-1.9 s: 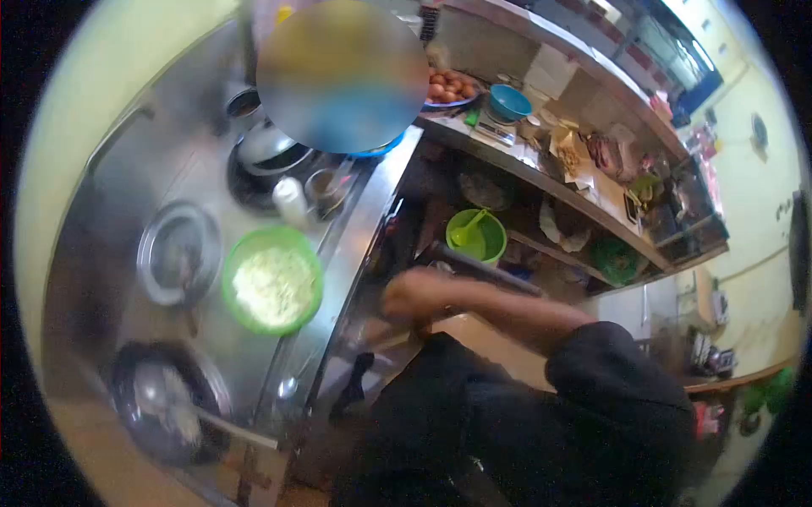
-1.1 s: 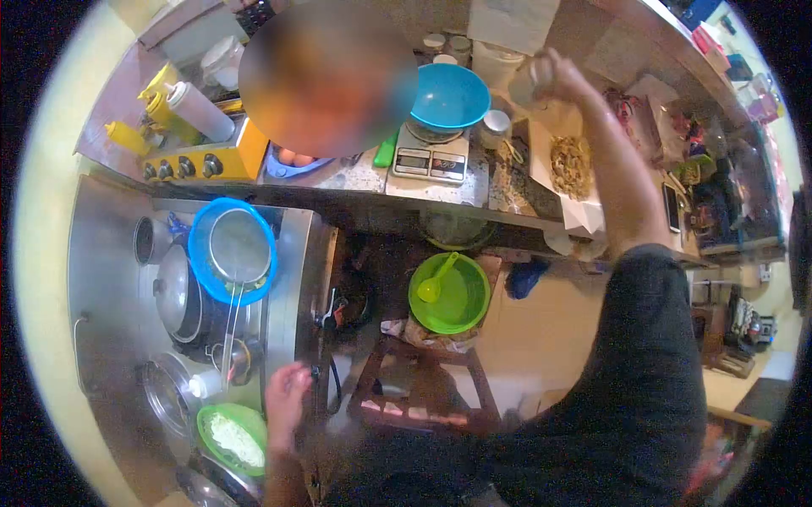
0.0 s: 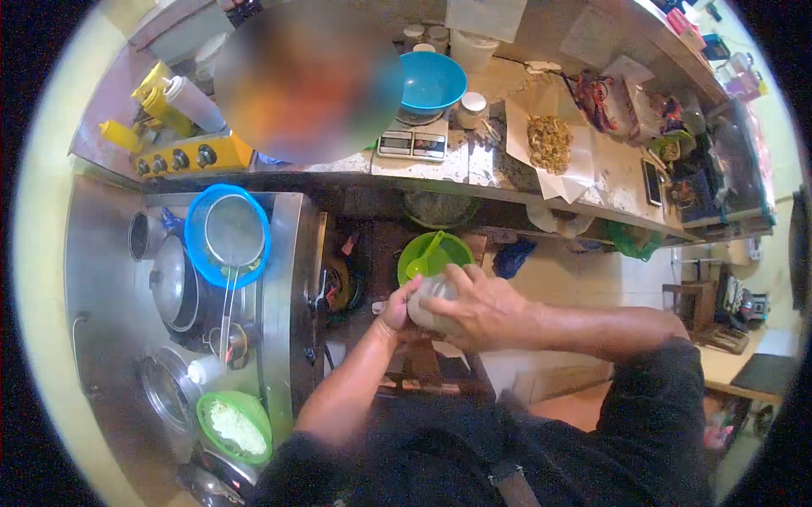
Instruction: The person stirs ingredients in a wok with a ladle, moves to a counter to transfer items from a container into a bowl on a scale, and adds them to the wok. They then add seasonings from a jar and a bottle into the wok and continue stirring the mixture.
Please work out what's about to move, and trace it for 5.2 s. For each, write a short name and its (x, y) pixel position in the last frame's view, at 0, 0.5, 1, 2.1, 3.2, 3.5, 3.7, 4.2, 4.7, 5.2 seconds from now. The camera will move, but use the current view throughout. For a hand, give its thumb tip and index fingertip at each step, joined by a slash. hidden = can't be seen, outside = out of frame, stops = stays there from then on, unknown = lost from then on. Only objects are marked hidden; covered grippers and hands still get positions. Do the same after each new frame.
clear jar of white seasoning: (430, 305) (400, 320) (364, 354) (244, 436) outside outside outside stops
clear jar lid: (438, 298) (476, 159) stops
small white spoon: (491, 129) (491, 129) hidden (219, 481) outside outside outside outside outside outside
left hand: (420, 273)/(451, 277) (376, 283)/(419, 291) (338, 322)/(387, 315) (220, 436)/(227, 411) outside outside outside outside stops
right hand: (456, 332)/(428, 302) (459, 173)/(487, 161) (482, 117)/(486, 115) (254, 475)/(235, 469) outside outside outside outside outside outside

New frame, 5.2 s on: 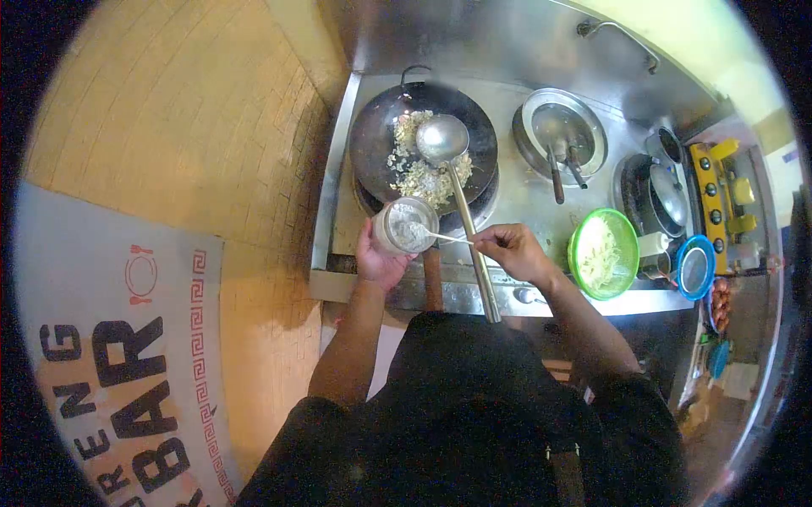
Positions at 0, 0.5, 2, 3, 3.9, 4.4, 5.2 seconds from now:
clear jar of white seasoning: (406, 226) (406, 228) (671, 335) (689, 386) (706, 396) hidden hidden
small white spoon: (441, 236) (443, 234) (693, 400) hidden hidden hidden hidden
left hand: (364, 220)/(398, 207) (365, 222)/(397, 208) (680, 321)/(675, 323) (689, 373)/(683, 382) (706, 406)/(716, 390) (587, 317)/(586, 306) (439, 266)/(439, 273)
right hand: (480, 246)/(475, 243) (479, 243)/(472, 239) (686, 402)/(686, 404) (701, 388)/(703, 382) (705, 392)/(709, 393) (687, 325)/(684, 316) (519, 266)/(506, 229)

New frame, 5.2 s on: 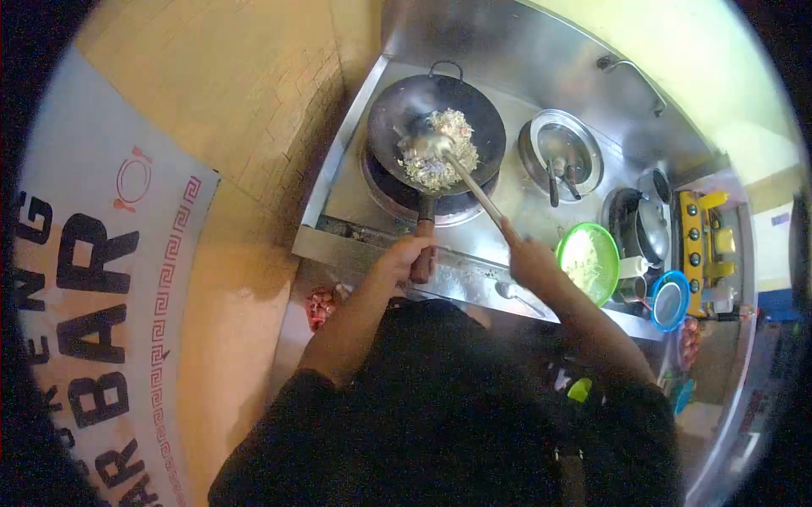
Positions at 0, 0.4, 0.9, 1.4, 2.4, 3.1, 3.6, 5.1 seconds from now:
long steel ladle: (480, 195) (502, 222) (479, 219) (482, 217) (489, 210) (470, 206) (459, 201) (471, 193)
left hand: (437, 242)/(435, 249) (461, 246)/(460, 254) (454, 255)/(453, 266) (446, 248)/(444, 255) (451, 254)/(449, 260) (434, 245)/(430, 251) (431, 243)/(426, 250) (444, 243)/(447, 255)
right hand: (515, 252)/(508, 215) (544, 288)/(539, 247) (516, 289)/(513, 250) (521, 276)/(507, 236) (523, 279)/(521, 236) (495, 269)/(494, 231) (480, 262)/(476, 221) (526, 258)/(526, 248)

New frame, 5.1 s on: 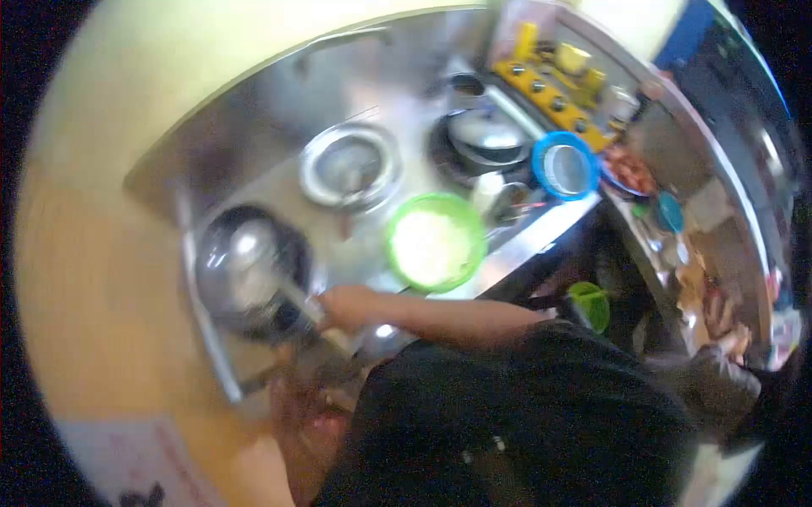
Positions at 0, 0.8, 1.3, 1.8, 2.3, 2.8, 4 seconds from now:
long steel ladle: (289, 292) (272, 302) stops
translucent squeeze bottle of dark sauce: hidden (620, 100) (275, 241) (218, 279) (212, 284) stops
left hand: (284, 360)/(297, 362) (355, 443)/(356, 452) (342, 452)/(346, 455) outside (183, 466)/(184, 456) unknown
right hand: (326, 328)/(329, 315) (588, 110)/(593, 98) (320, 234)/(282, 210) (233, 267)/(230, 257) (229, 267)/(226, 260) (229, 270)/(231, 262) (235, 273)/(233, 263)

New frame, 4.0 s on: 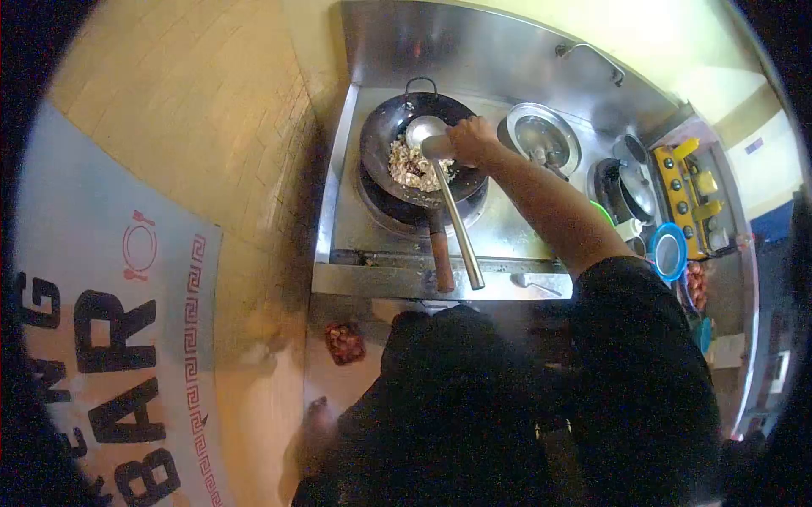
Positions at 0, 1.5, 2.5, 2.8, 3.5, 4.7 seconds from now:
translucent squeeze bottle of dark sauce: (440, 147) (714, 234) (718, 240) (718, 240) (718, 240) hidden
white squeeze bottle of amber liquid: (627, 231) (627, 231) (621, 181) (480, 188) (481, 194) (553, 235)
left hand: (318, 392)/(323, 388) (600, 261)/(587, 259) (654, 188)/(645, 169) (483, 315)/(470, 302) (356, 381)/(359, 377) (394, 310)/(389, 307)
right hand: (459, 150)/(461, 141) (703, 238)/(708, 236) (650, 205)/(650, 175) (504, 199)/(502, 181) (486, 209)/(493, 187) (546, 243)/(563, 227)

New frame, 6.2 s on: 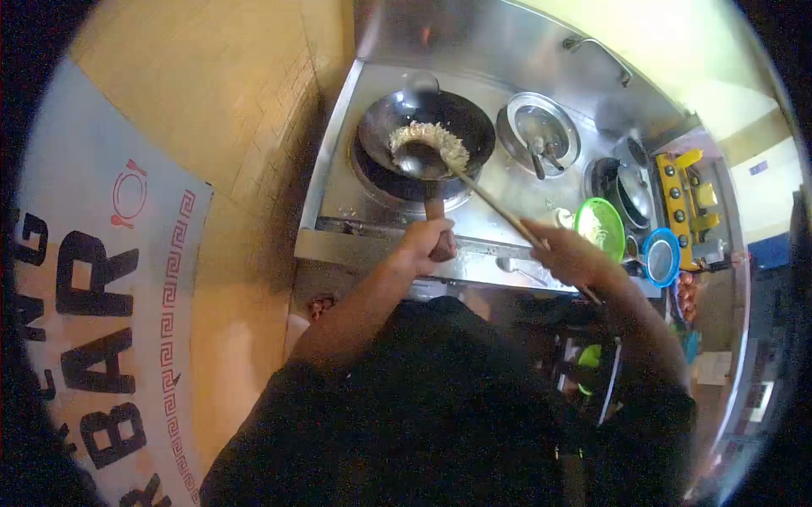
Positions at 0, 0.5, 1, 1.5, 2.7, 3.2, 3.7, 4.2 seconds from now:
black wok with wooden handle: (425, 136) (426, 131) (427, 135) (420, 126) (441, 163) (424, 134) (419, 128) (418, 126)
long steel ladle: (495, 207) (453, 173) (523, 179) (472, 173) (508, 206) (506, 158) (493, 153) (474, 158)
left hand: (453, 222)/(451, 233) (437, 224)/(438, 234) (449, 221)/(447, 227) (409, 282)/(411, 289) (467, 267)/(466, 283) (436, 229)/(433, 233) (423, 233)/(423, 234) (423, 232)/(422, 231)
right hand: (540, 251)/(525, 219) (479, 210)/(472, 180) (578, 216)/(549, 184) (514, 208)/(499, 179) (576, 255)/(551, 226) (548, 193)/(532, 169) (515, 200)/(517, 174) (491, 178)/(488, 172)

